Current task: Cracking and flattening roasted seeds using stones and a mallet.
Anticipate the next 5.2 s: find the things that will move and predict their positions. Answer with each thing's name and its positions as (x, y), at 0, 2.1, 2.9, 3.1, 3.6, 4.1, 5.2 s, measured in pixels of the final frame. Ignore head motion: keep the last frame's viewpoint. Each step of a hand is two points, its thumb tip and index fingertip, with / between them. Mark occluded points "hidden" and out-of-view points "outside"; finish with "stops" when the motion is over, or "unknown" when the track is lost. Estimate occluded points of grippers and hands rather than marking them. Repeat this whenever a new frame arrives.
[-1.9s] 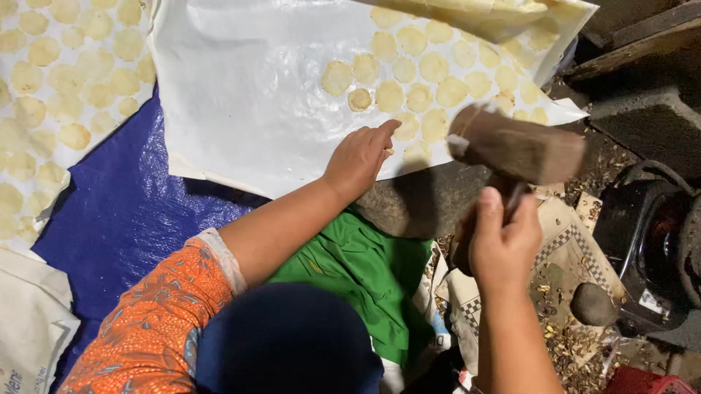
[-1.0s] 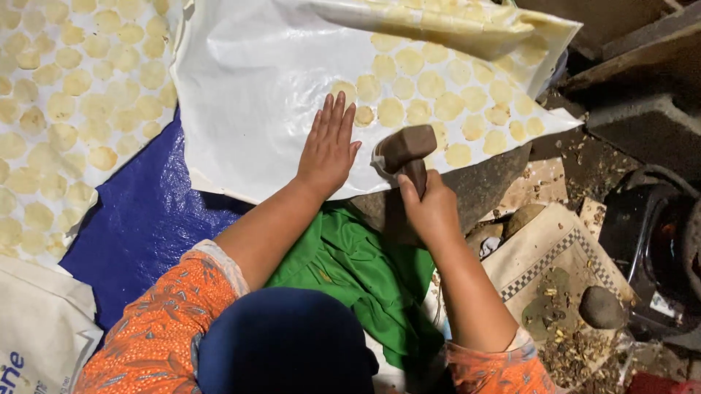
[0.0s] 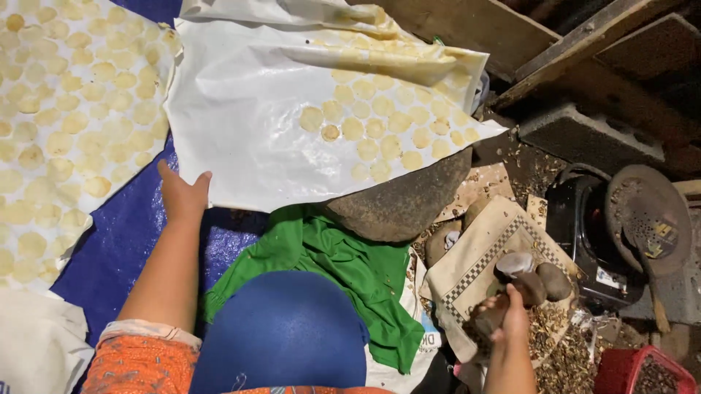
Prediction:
mallet with wooden handle: (515, 285) (458, 222) (458, 222) (458, 222) (458, 222) (458, 222) (476, 272)
white plastic sheet with flattened chips: (312, 109) (248, 102) (269, 120) (271, 124) (279, 104) (291, 85) (291, 85)
left hand: (208, 174)/(160, 163) (6, 104)/(19, 105) outside (165, 6)/outside outside (226, 87)/(190, 44) (323, 144)/(311, 104)
right hand: (515, 282)/(504, 291) (425, 136)/(427, 133) (446, 70)/(439, 77) (427, 63)/(426, 70) (457, 31)/(451, 25) (416, 143)/(432, 136) (471, 279)/(466, 280)

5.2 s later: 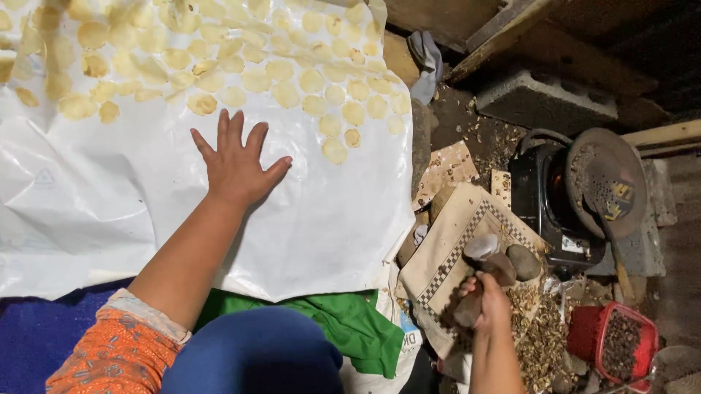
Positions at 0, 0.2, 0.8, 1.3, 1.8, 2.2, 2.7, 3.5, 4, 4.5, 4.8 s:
mallet with wooden handle: (484, 268) (448, 215) (373, 128) stops
perforated spatula with wooden handle: (611, 206) (611, 206) (611, 206) (617, 204) (637, 214) (640, 198) (695, 265) (612, 206) (624, 196) (622, 194) (628, 194)
batch of roasted seeds: hidden hidden hidden (593, 178) (593, 178) (592, 174) (580, 178) (582, 175) (600, 174) (606, 177) (618, 181)
left hand: (289, 165)/(266, 122) (290, 163)/(266, 115) (283, 152)/(265, 102) (418, 246)/(442, 223) (478, 278)/(485, 249) (477, 271)/(481, 239) (472, 267)/(476, 238) stops
right hand: (479, 271)/(475, 273) (435, 237)/(449, 229) (410, 196)/(423, 190) (587, 255)/(586, 272) (596, 260)/(604, 248) (576, 245)/(579, 235) (594, 297)/(609, 289) (569, 251)/(567, 247) (573, 243)/(575, 244) (573, 242)/(573, 244) (580, 242)/(581, 243)

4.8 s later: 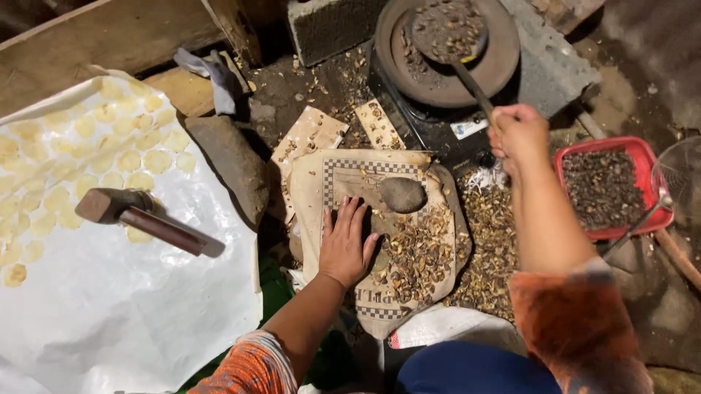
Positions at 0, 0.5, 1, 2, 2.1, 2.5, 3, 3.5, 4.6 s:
perforated spatula with wooden handle: (449, 42) (463, 67) (440, 54) (451, 59) (451, 59) (451, 59) (443, 54) (432, 50) (471, 25)
wire skimmer with metal handle: (679, 186) (679, 186) (679, 186) (679, 186) (679, 186) outside outside (347, 11) (445, 43)
batch of roasted seeds: (447, 30) (452, 56) (432, 43) (447, 47) (447, 47) (447, 47) (440, 40) (430, 36) (458, 29)
left hand: (376, 234)/(363, 204) (376, 234)/(363, 204) (377, 232)/(364, 204) (378, 234)/(367, 204) (382, 238)/(368, 207) (418, 238)/(404, 204) (341, 190)/(352, 196) (319, 169)/(328, 178) (399, 149)/(397, 165)
right hand: (496, 111)/(499, 111) (523, 125)/(525, 125) (494, 121)/(494, 121) (607, 175)/(620, 175) (613, 216)/(638, 230) (571, 204)/(572, 204) (479, 109)/(488, 114) (461, 120)/(458, 116) (516, 79)/(513, 70)

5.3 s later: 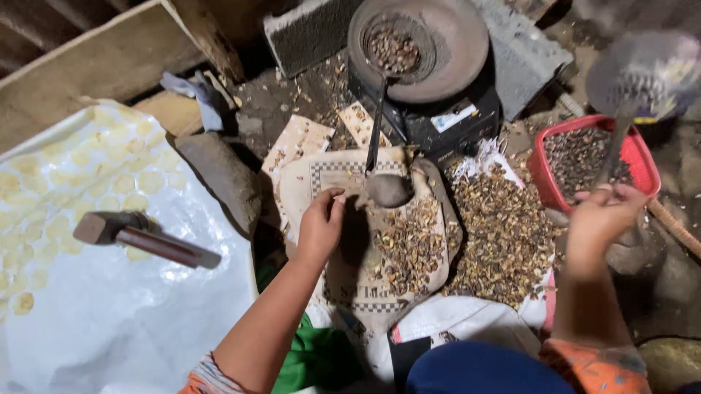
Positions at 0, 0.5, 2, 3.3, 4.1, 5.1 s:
perforated spatula with wooden handle: (635, 90) (611, 133) stops
wire skimmer with metal handle: (394, 57) (394, 57) (402, 63) (422, 66) stops
round grey stone: (389, 189) (403, 192) (396, 271) stops
batch of roasted seeds: (392, 50) (392, 50) (395, 59) (398, 69) stops
handful of roasted seeds: hidden hidden hidden hidden (418, 64) (358, 239)
pile of cracked seed shells: (411, 246) (426, 239) hidden hidden hidden hidden
left hand: (343, 199)/(341, 192) (394, 213)/(402, 178) (383, 279)/(369, 240) (320, 204)/(307, 184) (305, 206)/(295, 186) (345, 225)/(357, 219)
right hand: (601, 184)/(611, 181) (395, 283)/(400, 282) (433, 142)/(432, 131) (464, 88)/(469, 80) (411, 51)/(414, 52) (375, 233)/(370, 230)

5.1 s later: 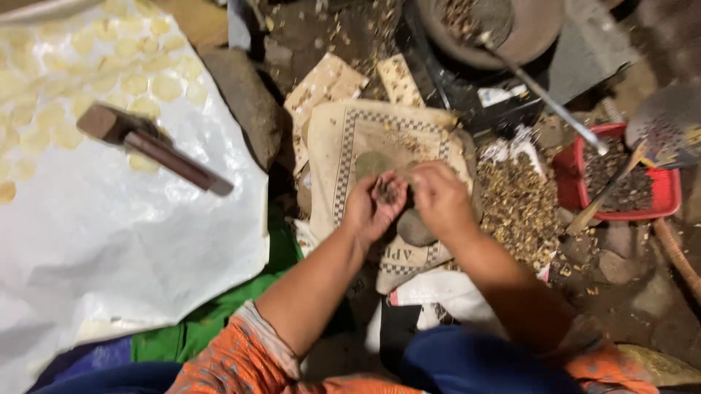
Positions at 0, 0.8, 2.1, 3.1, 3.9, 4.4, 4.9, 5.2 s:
round grey stone: (415, 228) (430, 191) (417, 181) (408, 179) (404, 186) (402, 185) (402, 180) (397, 179)
handful of roasted seeds: (386, 192) (392, 192) (378, 188) (373, 194) (370, 212) stops
left hand: (375, 175)/(389, 171) (402, 195)/(399, 183) (380, 191)/(382, 176) (375, 190)/(372, 179) (367, 196)/(368, 179) (374, 195)/(369, 186) (366, 193)/(364, 180) (364, 189)/(362, 180)
right hand: (414, 188)/(408, 184) (423, 200)/(431, 171) (410, 182)/(418, 157) (403, 184)/(417, 161) (396, 191)/(408, 161) (394, 197)/(400, 171) (397, 185)/(410, 159) (393, 190)/(407, 162)

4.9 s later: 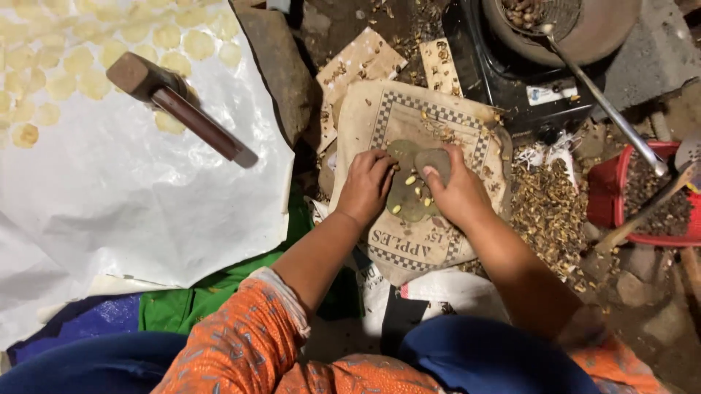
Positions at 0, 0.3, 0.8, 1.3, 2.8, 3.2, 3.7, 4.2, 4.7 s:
round grey stone: (432, 164) (426, 163) (424, 162) (423, 177) (414, 163) (413, 173) (414, 156) (404, 155) (400, 154)
left hand: (393, 171)/(394, 158) (392, 167)/(391, 158) (391, 168)/(390, 154) (394, 167)/(392, 160) (382, 176)/(383, 154) (386, 166)/(387, 156) (374, 169)/(379, 153) (371, 181)/(364, 147) (374, 186)/(366, 152)
right hand: (426, 168)/(444, 144) (421, 172)/(440, 146) (419, 170)/(437, 145) (413, 190)/(422, 160) (410, 175)/(419, 143) (411, 183)/(422, 154) (407, 170)/(419, 138) (399, 175)/(409, 144) (395, 163)/(411, 134)

